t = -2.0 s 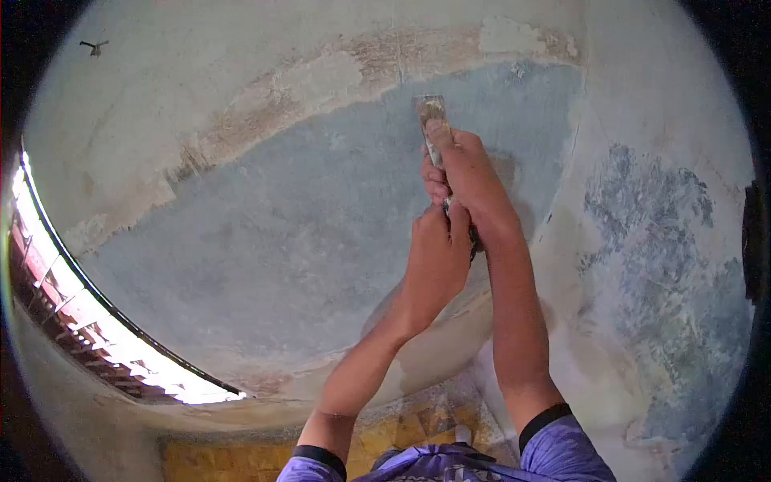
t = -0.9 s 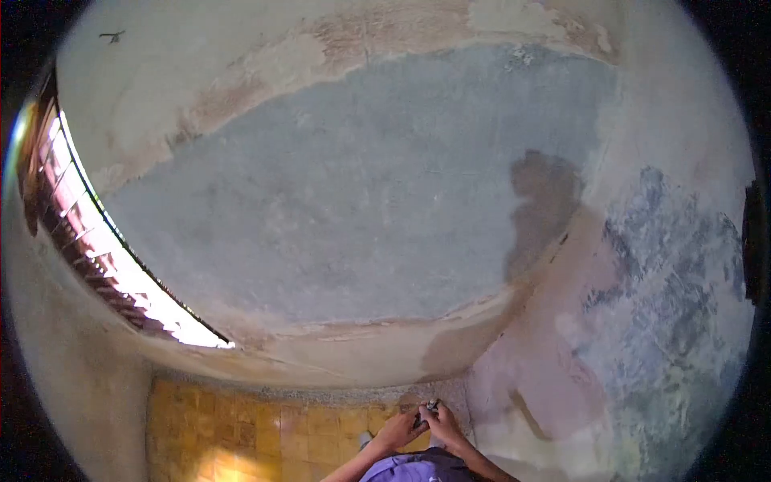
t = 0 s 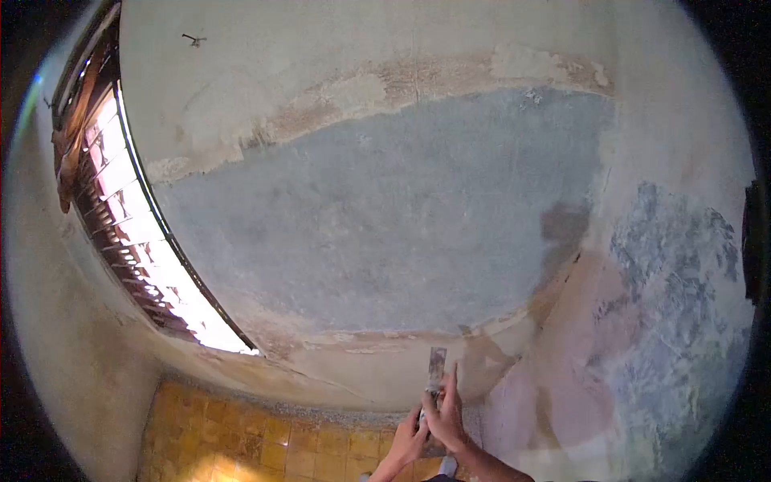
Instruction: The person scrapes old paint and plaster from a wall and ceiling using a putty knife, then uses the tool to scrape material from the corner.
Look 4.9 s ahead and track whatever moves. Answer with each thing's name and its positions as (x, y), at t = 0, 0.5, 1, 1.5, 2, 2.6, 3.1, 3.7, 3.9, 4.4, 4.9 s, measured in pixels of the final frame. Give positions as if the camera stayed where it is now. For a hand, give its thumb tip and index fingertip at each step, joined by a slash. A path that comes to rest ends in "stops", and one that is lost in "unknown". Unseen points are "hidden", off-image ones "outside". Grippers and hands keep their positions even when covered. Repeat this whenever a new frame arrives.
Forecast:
paint-stained putty knife: (434, 388) (439, 234) (454, 159) (448, 163) (455, 149) (456, 157) (450, 168) (442, 170) (445, 173) (452, 164) (448, 160)
left hand: (427, 417)/(424, 407) (447, 288)/(439, 255) (459, 198)/(465, 189) (447, 202)/(454, 197) (451, 176)/(458, 170) (457, 189)/(465, 192) (450, 199)/(454, 193) (446, 191)/(456, 208) (449, 192)/(450, 210) (461, 182)/(461, 199) (458, 176)/(456, 194)
right hand: (425, 393)/(450, 363) (429, 235)/(444, 175) (437, 156)/(441, 109) (433, 152)/(435, 107) (439, 133)/(445, 88) (441, 147)/(446, 101) (437, 154)/(443, 111) (443, 114)/(435, 139) (445, 112)/(431, 141) (447, 108)/(438, 137) (442, 100)/(434, 128)

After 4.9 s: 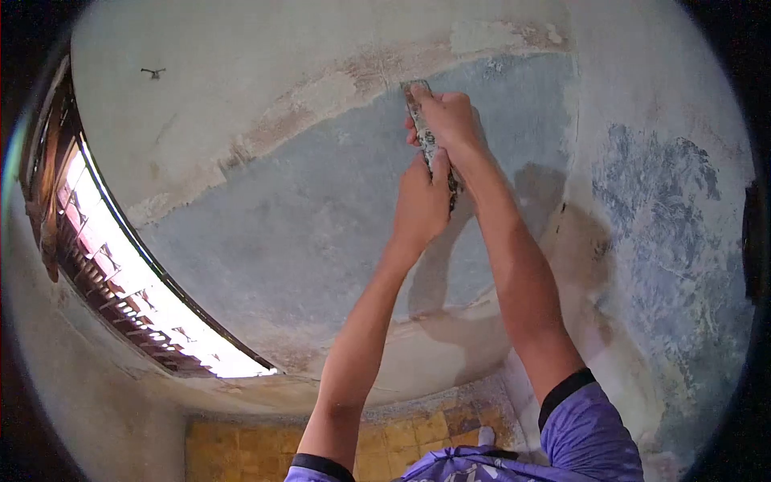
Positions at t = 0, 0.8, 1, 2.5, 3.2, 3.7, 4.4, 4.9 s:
paint-stained putty knife: (428, 140) (433, 150) (432, 138) (442, 347) (380, 413) (385, 420) (305, 371) (218, 288)
left hand: (441, 153)/(442, 170) (446, 160)/(442, 167) (451, 152)/(443, 155) (444, 421)/(428, 405) (387, 444)/(382, 430) (386, 438)/(394, 430) (316, 391)/(323, 391) (225, 312)/(235, 316)
right hand: (412, 85)/(408, 112) (419, 92)/(414, 119) (420, 86)/(416, 113) (440, 361)/(440, 351) (379, 414)/(378, 417) (375, 406)/(373, 417) (295, 346)/(298, 353) (207, 251)/(216, 259)

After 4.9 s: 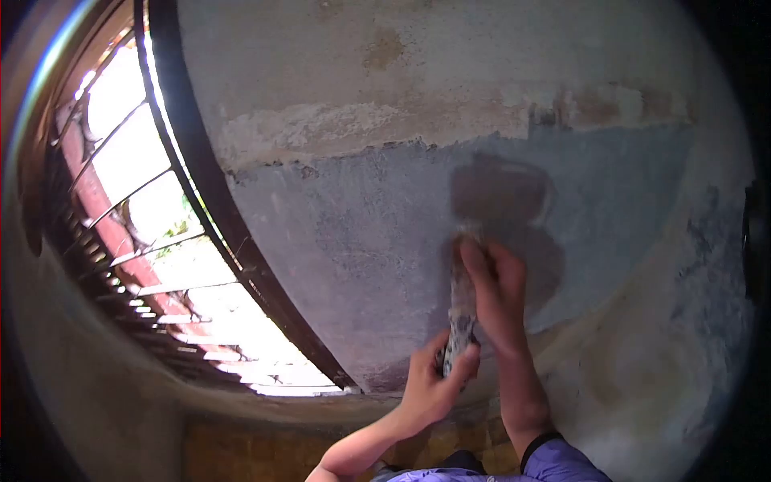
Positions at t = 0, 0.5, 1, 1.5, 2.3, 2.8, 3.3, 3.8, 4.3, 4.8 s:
paint-stained putty knife: (463, 310) (457, 247) (459, 247) (469, 241) (471, 239) (459, 254) (455, 256) (457, 241) (464, 246) (473, 240)
left hand: (474, 349)/(473, 351) (465, 294)/(464, 300) (469, 288)/(470, 300) (484, 278)/(485, 290) (486, 274)/(483, 286) (473, 280)/(471, 297) (470, 283)/(469, 306) (473, 264)/(475, 292) (477, 271)/(475, 299) (488, 264)/(484, 291)
right hand: (467, 244)/(460, 260) (461, 169)/(452, 191) (458, 166)/(459, 202) (460, 159)/(452, 183) (463, 157)/(458, 183) (458, 159)/(455, 196) (455, 164)/(453, 201) (455, 153)/(459, 197) (459, 151)/(462, 191) (471, 154)/(474, 196)

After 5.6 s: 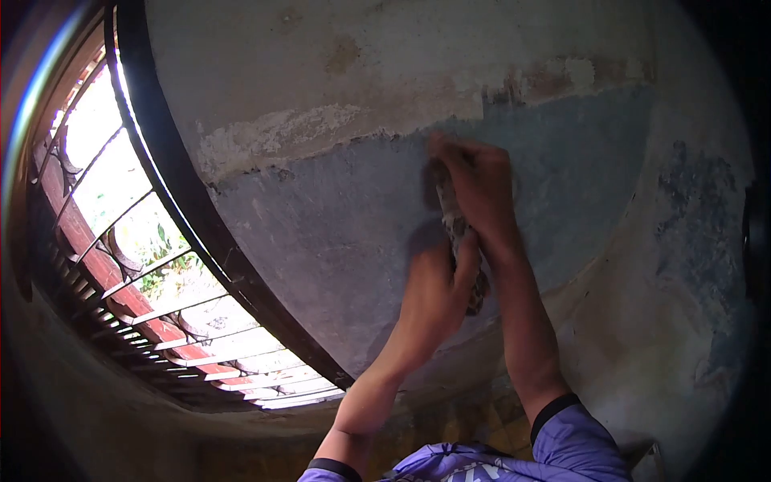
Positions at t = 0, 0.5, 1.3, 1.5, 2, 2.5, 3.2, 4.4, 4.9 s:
paint-stained putty knife: (454, 219) (451, 224) (456, 213) (445, 255) (406, 402) (374, 401) (440, 360) (304, 305) (310, 268)
left hand: (471, 234)/(471, 263) (466, 236)/(472, 270) (471, 224)/(469, 253) (447, 277)/(445, 300) (415, 420)/(423, 412) (356, 453)/(369, 422) (440, 386)/(436, 362) (323, 341)/(316, 328) (318, 336)/(322, 305)
right hand: (437, 134)/(446, 170) (437, 138)/(449, 177) (441, 124)/(444, 159) (444, 191)/(453, 207) (403, 439)/(407, 406) (384, 425)/(384, 406) (441, 385)/(452, 355) (303, 292)/(319, 248) (292, 248)/(289, 204)

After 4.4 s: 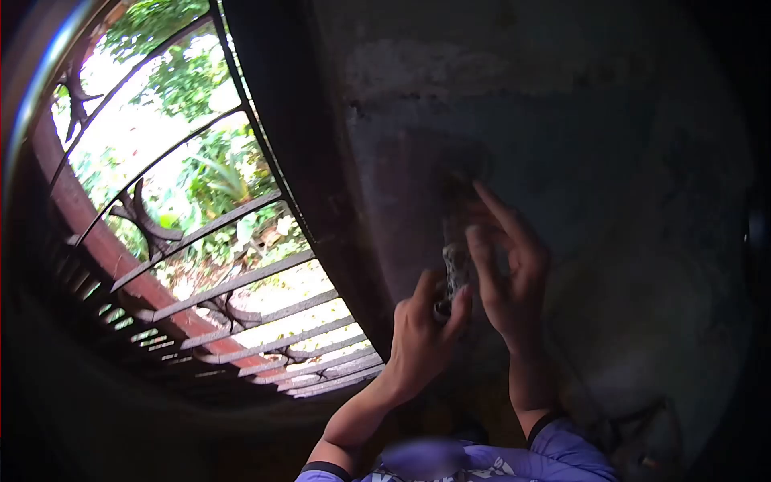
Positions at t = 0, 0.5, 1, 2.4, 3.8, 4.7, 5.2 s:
paint-stained putty knife: (454, 251) (468, 208) (479, 181) (451, 196) (458, 380) (547, 232) (561, 169)
left hand: (469, 290)/(450, 279) (464, 285)/(458, 253) (398, 343)/(405, 338) (401, 385)/(411, 380) (450, 415)/(451, 406) (550, 263)/(547, 269) (574, 211)/(562, 219)
right hand: (473, 231)/(487, 185) (455, 185)/(459, 137) (468, 136)/(470, 99) (428, 125)/(439, 85) (460, 369)/(463, 366) (556, 188)/(554, 205) (552, 104)/(559, 138)

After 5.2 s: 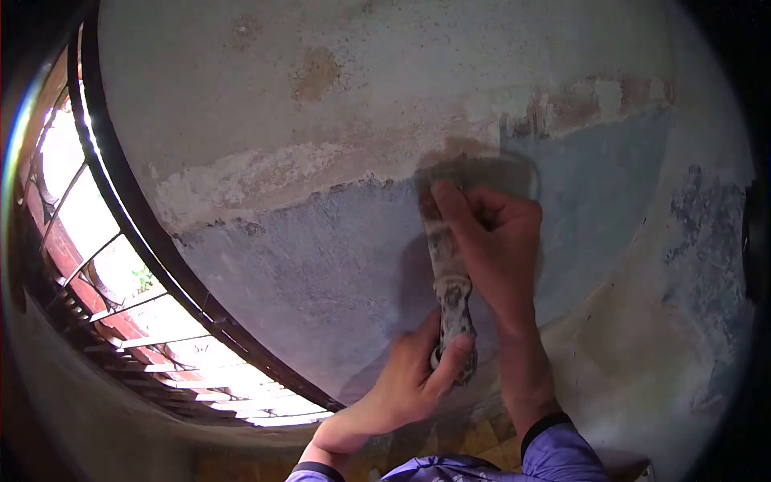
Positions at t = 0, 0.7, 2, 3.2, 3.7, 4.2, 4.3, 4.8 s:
paint-stained putty knife: (451, 281) (441, 281) (446, 286) (457, 270) (465, 265) (466, 283) (468, 260) (463, 283)
left hand: (463, 340)/(459, 338) (469, 330)/(458, 312) (470, 331)/(462, 332) (476, 312)/(464, 317) (476, 306)/(461, 314) (478, 312)/(464, 325) (478, 294)/(463, 308) (480, 310)/(463, 322)
right hand: (442, 183)/(457, 234) (429, 193)/(443, 237) (433, 192)/(456, 238) (445, 176)/(468, 229) (456, 168)/(478, 224) (461, 176)/(473, 223) (467, 156)/(476, 206) (453, 177)/(472, 230)

